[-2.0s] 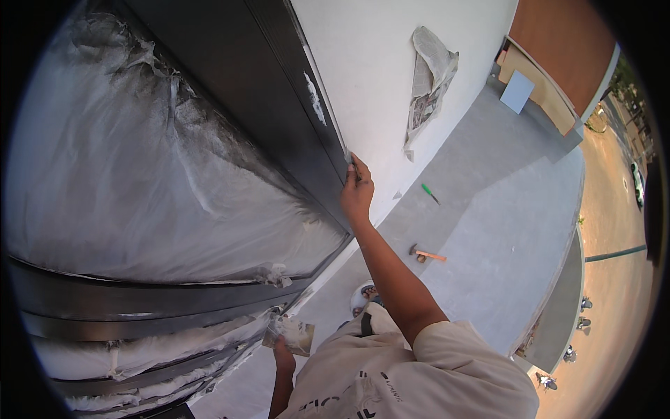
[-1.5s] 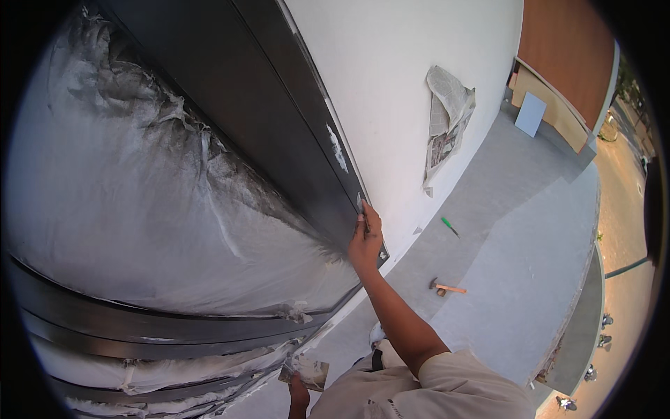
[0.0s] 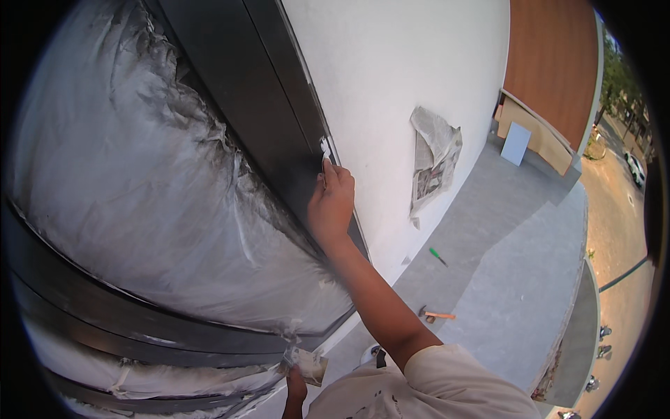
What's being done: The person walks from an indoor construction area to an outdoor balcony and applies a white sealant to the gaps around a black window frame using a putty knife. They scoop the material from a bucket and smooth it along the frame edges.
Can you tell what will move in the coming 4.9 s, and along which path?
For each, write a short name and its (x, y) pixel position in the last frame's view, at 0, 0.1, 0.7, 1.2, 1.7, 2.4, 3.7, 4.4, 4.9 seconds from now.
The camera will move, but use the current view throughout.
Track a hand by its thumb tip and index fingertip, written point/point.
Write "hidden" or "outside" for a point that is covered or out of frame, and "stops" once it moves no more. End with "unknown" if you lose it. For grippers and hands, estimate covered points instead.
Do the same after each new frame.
small putty knife: (325, 163) (324, 171) (325, 148) (314, 120) (306, 101) (289, 80) (280, 45) (316, 135) (308, 70)
flat palette with white putty: (306, 365) (310, 365) (309, 366) (307, 360) (309, 355) (310, 356) (310, 347) (313, 359) (312, 344)
left hand: (296, 364)/(299, 354) (299, 365)/(302, 356) (298, 366)/(301, 357) (297, 360)/(300, 352) (297, 355)/(304, 349) (299, 357)/(303, 349) (301, 348)/(304, 342) (302, 359)/(308, 350) (302, 345)/(308, 334)
right hand: (326, 176)/(328, 163) (328, 177)/(329, 163) (322, 152)/(326, 136) (315, 131)/(319, 118) (306, 117)/(311, 101) (292, 94)/(296, 79) (303, 53)/(281, 37) (331, 147)/(314, 128) (314, 80)/(305, 64)

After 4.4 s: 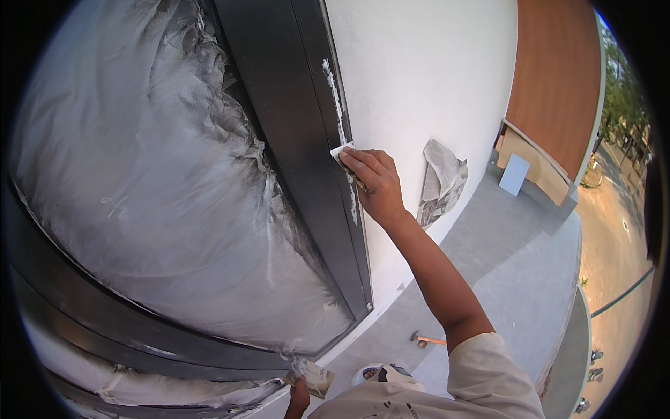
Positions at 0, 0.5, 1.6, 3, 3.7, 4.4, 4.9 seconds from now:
small putty knife: (344, 160) (349, 97) (337, 328) (332, 195) (329, 70) (332, 48) (331, 16)
flat palette with white putty: (311, 377) (312, 362) (287, 354) (263, 355) (290, 357) stops
left hand: (300, 377)/(306, 368) (302, 363)/(308, 353) (279, 359)/(280, 339) (259, 362)/(257, 347) (282, 357)/(283, 349) stops
right hand: (357, 174)/(345, 154) (353, 108)/(347, 90) (336, 330)/(329, 318) (334, 204)/(328, 190) (328, 83)/(332, 74) (335, 50)/(337, 44) (329, 23)/(329, 22)

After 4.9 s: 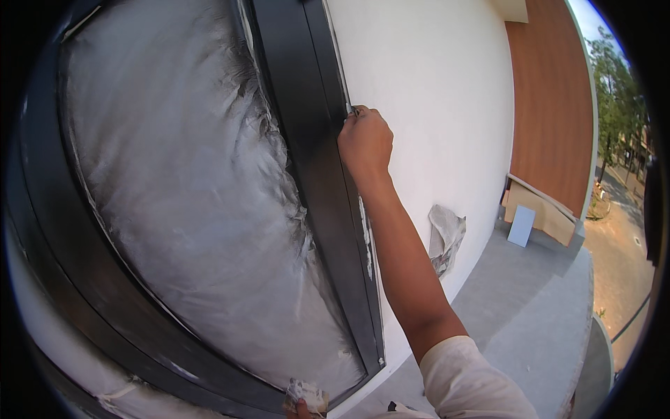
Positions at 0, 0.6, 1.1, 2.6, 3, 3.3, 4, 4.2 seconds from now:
small putty knife: (353, 112) (341, 81) (336, 69) (324, 53) (340, 113) (353, 60) (337, 59) (332, 60)
left hand: (301, 400)/(298, 394) (305, 398)/(304, 391) (308, 392)/(307, 385) (307, 403)/(305, 397) (309, 401)/(308, 395) (312, 399)/(312, 393) (312, 397)/(312, 391) (312, 393)/(313, 387)
right hand: (352, 118)/(351, 116) (340, 89)/(342, 92) (338, 78)/(338, 80) (339, 58)/(330, 55) (352, 115)/(346, 110) (357, 64)/(357, 67) (338, 67)/(342, 71) (337, 65)/(344, 73)

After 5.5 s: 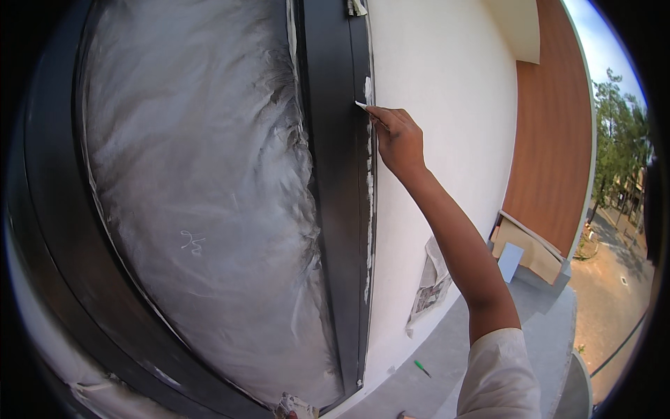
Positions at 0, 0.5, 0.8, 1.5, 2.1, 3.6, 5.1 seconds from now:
small putty knife: (368, 111) (370, 113) (371, 178) (397, 375) outside hidden (367, 398)
flat palette with white putty: (297, 409) (301, 412) (303, 415) outside outside outside (357, 401)
left hand: (293, 411)/(292, 404) (296, 412)/(298, 408) (296, 414)/(294, 408) outside outside outside/(378, 415) (358, 408)/(354, 390)
right hand: (378, 113)/(373, 104) (380, 122)/(374, 111) (381, 184)/(375, 175) (395, 378)/(395, 373) outside (421, 397)/(416, 395) (368, 401)/(366, 395)

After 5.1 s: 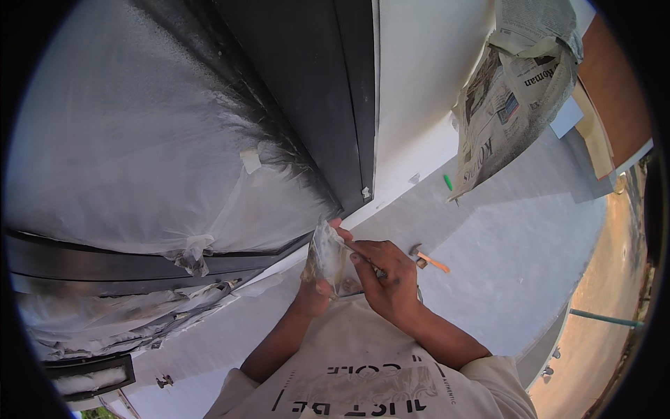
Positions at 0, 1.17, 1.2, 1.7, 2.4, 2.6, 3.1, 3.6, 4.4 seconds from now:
small putty knife: (358, 253) (364, 187) (364, 184) (355, 169) (357, 168) (362, 164) (357, 163) (359, 155) (352, 158)
flat palette with white putty: (331, 260) (293, 233) (292, 234) (278, 244) (283, 243) (286, 241) (285, 243) (286, 242) (293, 240)
left hand: (322, 291)/(334, 221) (285, 240)/(296, 212) (284, 241)/(297, 213) (267, 250)/(288, 225) (270, 250)/(296, 225) (274, 250)/(299, 223) (273, 251)/(299, 225) (277, 251)/(298, 224) (284, 249)/(308, 223)
right hand: (359, 260)/(355, 244) (363, 195)/(368, 181) (364, 192)/(370, 178) (346, 180)/(359, 164) (355, 180)/(361, 166) (355, 179)/(366, 162) (355, 177)/(365, 163) (355, 171)/(365, 154) (350, 173)/(354, 154)

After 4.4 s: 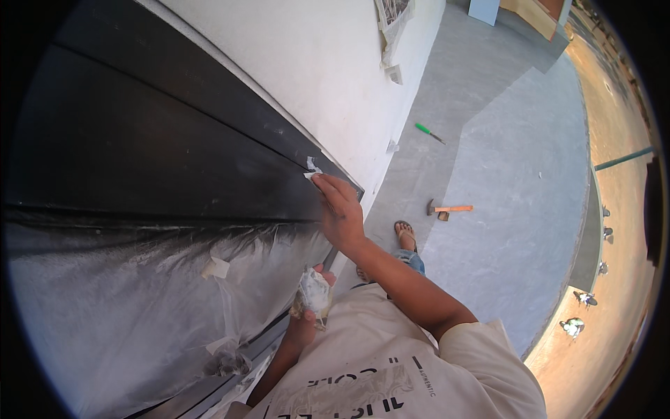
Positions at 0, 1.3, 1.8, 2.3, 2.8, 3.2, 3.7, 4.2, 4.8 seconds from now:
small putty knife: (316, 182) (294, 150) (282, 148) (307, 175) (294, 173) (301, 159) (294, 155) (283, 149) (270, 149)
flat palette with white putty: (312, 296) (313, 295) (315, 290) (318, 290) (320, 286) (313, 292) (313, 289) (312, 289) (319, 285)
left hand: (307, 315)/(317, 267) (310, 314)/(318, 265) (312, 307)/(321, 259) (316, 306)/(324, 261) (318, 307)/(324, 264) (310, 307)/(317, 262) (310, 306)/(317, 257) (310, 307)/(315, 259) (317, 301)/(329, 256)
right hand: (324, 197)/(316, 178) (308, 168)/(294, 142) (309, 161)/(284, 142) (326, 185)/(307, 170) (300, 192)/(293, 168) (309, 172)/(298, 151) (309, 166)/(294, 149) (296, 166)/(280, 135) (296, 160)/(268, 139)

